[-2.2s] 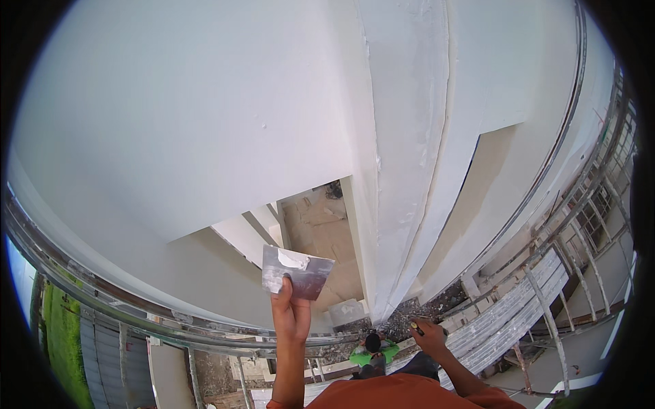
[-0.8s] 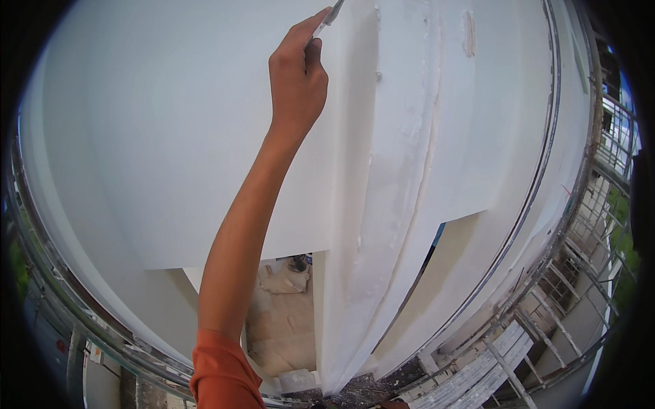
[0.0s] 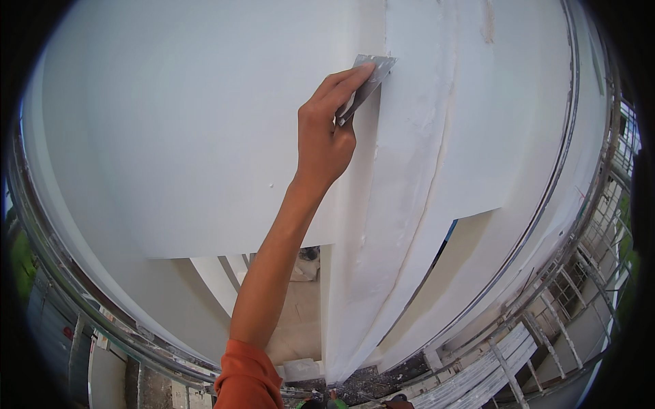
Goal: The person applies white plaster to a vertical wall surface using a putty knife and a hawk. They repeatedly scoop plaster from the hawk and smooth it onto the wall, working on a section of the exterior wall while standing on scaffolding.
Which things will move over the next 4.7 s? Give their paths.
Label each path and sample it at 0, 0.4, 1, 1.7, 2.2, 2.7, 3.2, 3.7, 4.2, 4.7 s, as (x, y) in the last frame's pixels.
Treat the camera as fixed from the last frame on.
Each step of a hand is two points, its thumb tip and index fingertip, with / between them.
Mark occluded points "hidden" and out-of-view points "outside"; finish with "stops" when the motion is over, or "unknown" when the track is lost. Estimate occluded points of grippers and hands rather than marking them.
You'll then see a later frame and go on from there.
flat rectangular steel scraper blade: (366, 85) (346, 255) (305, 55) (355, 112) (345, 274) (327, 317) (339, 246) (365, 66) (344, 265) (338, 318)
putty knife with yellow and black handle: hidden (362, 406) (368, 405) (375, 404) outside (363, 408) (368, 403) (374, 394) (366, 398) (368, 407)
left hand: (341, 115)/(372, 71) (331, 275)/(349, 249) (302, 81)/(305, 66) (335, 136)/(364, 95) (335, 287)/(347, 265) (321, 325)/(326, 306) (326, 5)/outside (344, 78)/(369, 44) (332, 286)/(352, 261) (330, 330)/(339, 311)
right hand: outside/(386, 407) outside outside/(384, 408) outside outside outside (372, 408)/(374, 400) (385, 408)/(386, 402) (374, 408)/(376, 402) outside

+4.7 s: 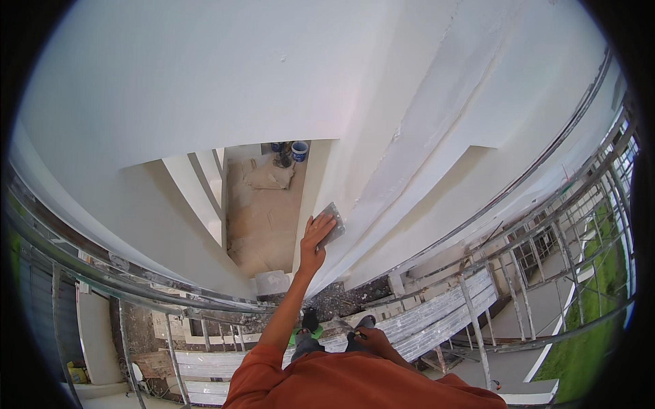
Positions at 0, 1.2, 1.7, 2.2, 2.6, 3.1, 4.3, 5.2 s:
flat rectangular steel scraper blade: (329, 226) outside (364, 147) (331, 230) (312, 274) (327, 302) (367, 315) (460, 280)
putty knife with yellow and black handle: (348, 328) hidden (349, 328) (351, 327) (358, 306) (340, 306) (366, 281) (401, 281)
right hand: (355, 339)/(357, 331) (367, 336)/(369, 328) (356, 338)/(360, 333) (361, 342)/(365, 336) (365, 327)/(355, 333) (361, 331)/(350, 339) (366, 303)/(360, 301) (464, 294)/(460, 291)

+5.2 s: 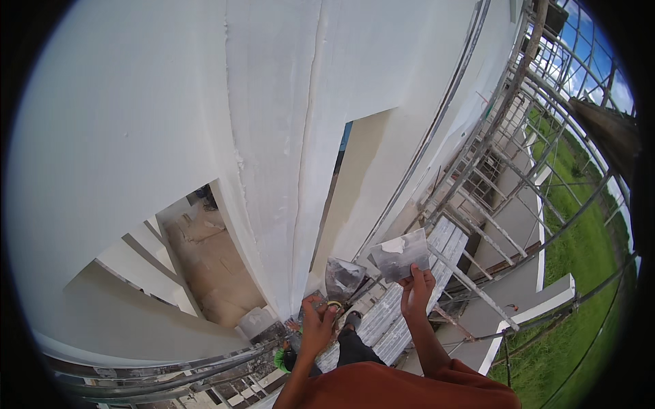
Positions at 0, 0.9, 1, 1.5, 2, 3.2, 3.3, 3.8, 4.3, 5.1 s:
flat rectangular steel scraper blade: (401, 255) (507, 44) outside hidden hidden (348, 269) (339, 258) outside outside (318, 16)
putty knife with yellow and black handle: (343, 282) (327, 278) (319, 280) (300, 292) (316, 289) (322, 266) (325, 274) (335, 297) (312, 285) (306, 285)
left hand: (333, 308)/(321, 298) (314, 300)/(325, 306) (307, 302)/(319, 309) (294, 315)/(307, 321) (305, 311)/(315, 319) (313, 295)/(326, 299) (312, 304)/(321, 311) (320, 319)/(330, 329) (306, 308)/(319, 319) (299, 309)/(310, 321)
right hand: (413, 266)/(407, 265) (494, 78)/(501, 64) outside unknown

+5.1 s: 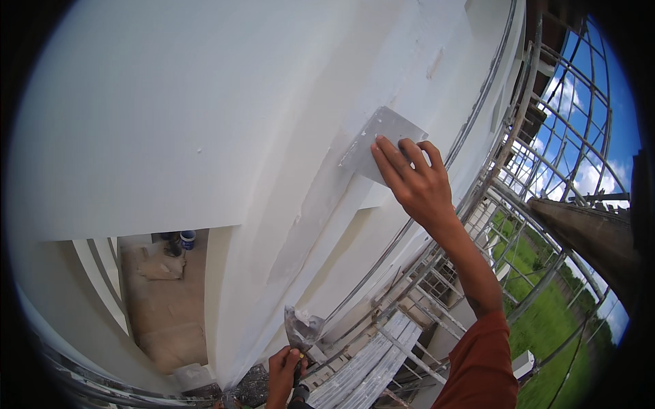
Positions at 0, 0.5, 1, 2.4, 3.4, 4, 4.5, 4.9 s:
flat rectangular steel scraper blade: (383, 146) (327, 314) (347, 160) (330, 324) (311, 211) (322, 242) (316, 321) (304, 268)
putty knife with yellow and black handle: (302, 330) (314, 334) (294, 337) (300, 329) (267, 351) (274, 345) (300, 341) (268, 356)
left hand: (293, 349)/(300, 362) (298, 354)/(304, 361) (286, 358)/(296, 360) (288, 352)/(296, 358) (261, 370)/(267, 372) (268, 365)/(273, 367) (289, 360)/(297, 365) (260, 373)/(269, 376)
right hand: (396, 167)/(382, 148) (341, 319)/(322, 304) (360, 180)/(349, 157) (333, 329)/(324, 311) (312, 220)/(302, 211) (324, 253)/(315, 244) (333, 335)/(311, 323) (296, 275)/(292, 271)

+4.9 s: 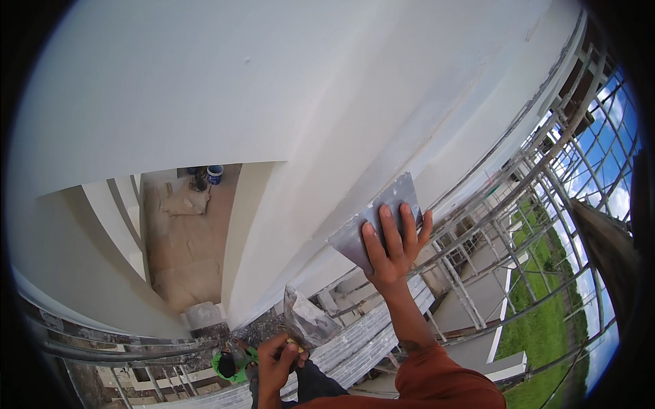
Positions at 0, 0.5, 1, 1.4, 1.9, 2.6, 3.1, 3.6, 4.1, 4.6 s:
flat rectangular steel scraper blade: (376, 223) (353, 212) (350, 228) (351, 311) (332, 254) (324, 258) (363, 311) (333, 329) (336, 321) (340, 309)
putty knife with yellow and black handle: (306, 321) (270, 325) (274, 322) (312, 315) (275, 331) (261, 336) (317, 324) (317, 343) (292, 353) (337, 328)
left hand: (295, 342)/(303, 345) (265, 346)/(273, 351) (268, 343)/(275, 350) (300, 337)/(304, 345) (268, 350)/(275, 354) (258, 354)/(265, 357) (313, 342)/(318, 354) (322, 363)/(328, 366) (303, 373)/(310, 372) (342, 355)/(344, 359)
right hand: (362, 231)/(361, 226) (347, 219)/(339, 210) (349, 238)/(342, 227) (348, 314)/(342, 293) (321, 264)/(320, 255) (321, 268)/(316, 256) (359, 315)/(359, 305) (344, 340)/(334, 333) (360, 365)/(353, 361) (343, 324)/(338, 315)

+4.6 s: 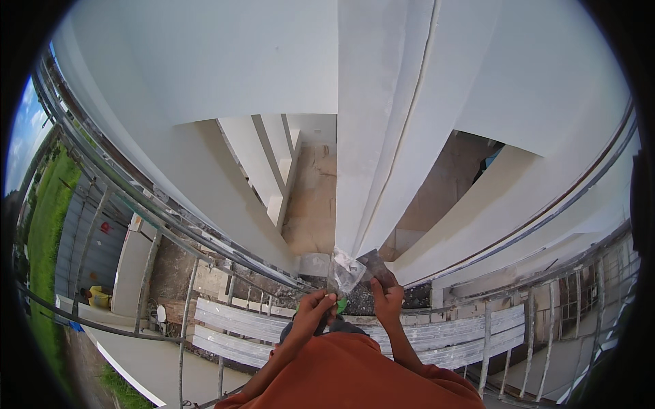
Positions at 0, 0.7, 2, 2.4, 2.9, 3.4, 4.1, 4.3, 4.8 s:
flat rectangular steel scraper blade: (376, 269) (330, 257) (349, 253) (337, 260) (425, 64) (425, 24) (382, 186) (376, 199) (303, 239)
putty knife with yellow and black handle: (346, 273) (292, 252) (246, 249) (247, 257) (254, 261) (234, 250) (247, 255) (251, 256) (285, 255)
left hand: (331, 296)/(335, 304) (290, 284)/(294, 277) (231, 271)/(235, 266) (232, 273)/(237, 272) (236, 277)/(242, 278) (221, 266)/(227, 268) (231, 272)/(234, 271) (236, 272)/(239, 272) (264, 266)/(273, 278)
right hand: (370, 284)/(371, 274) (344, 264)/(338, 263) (357, 263)/(359, 249) (344, 270)/(348, 257) (441, 95)/(424, 60) (447, 53)/(417, 14) (379, 193)/(378, 181) (375, 211)/(373, 197) (318, 269)/(300, 244)

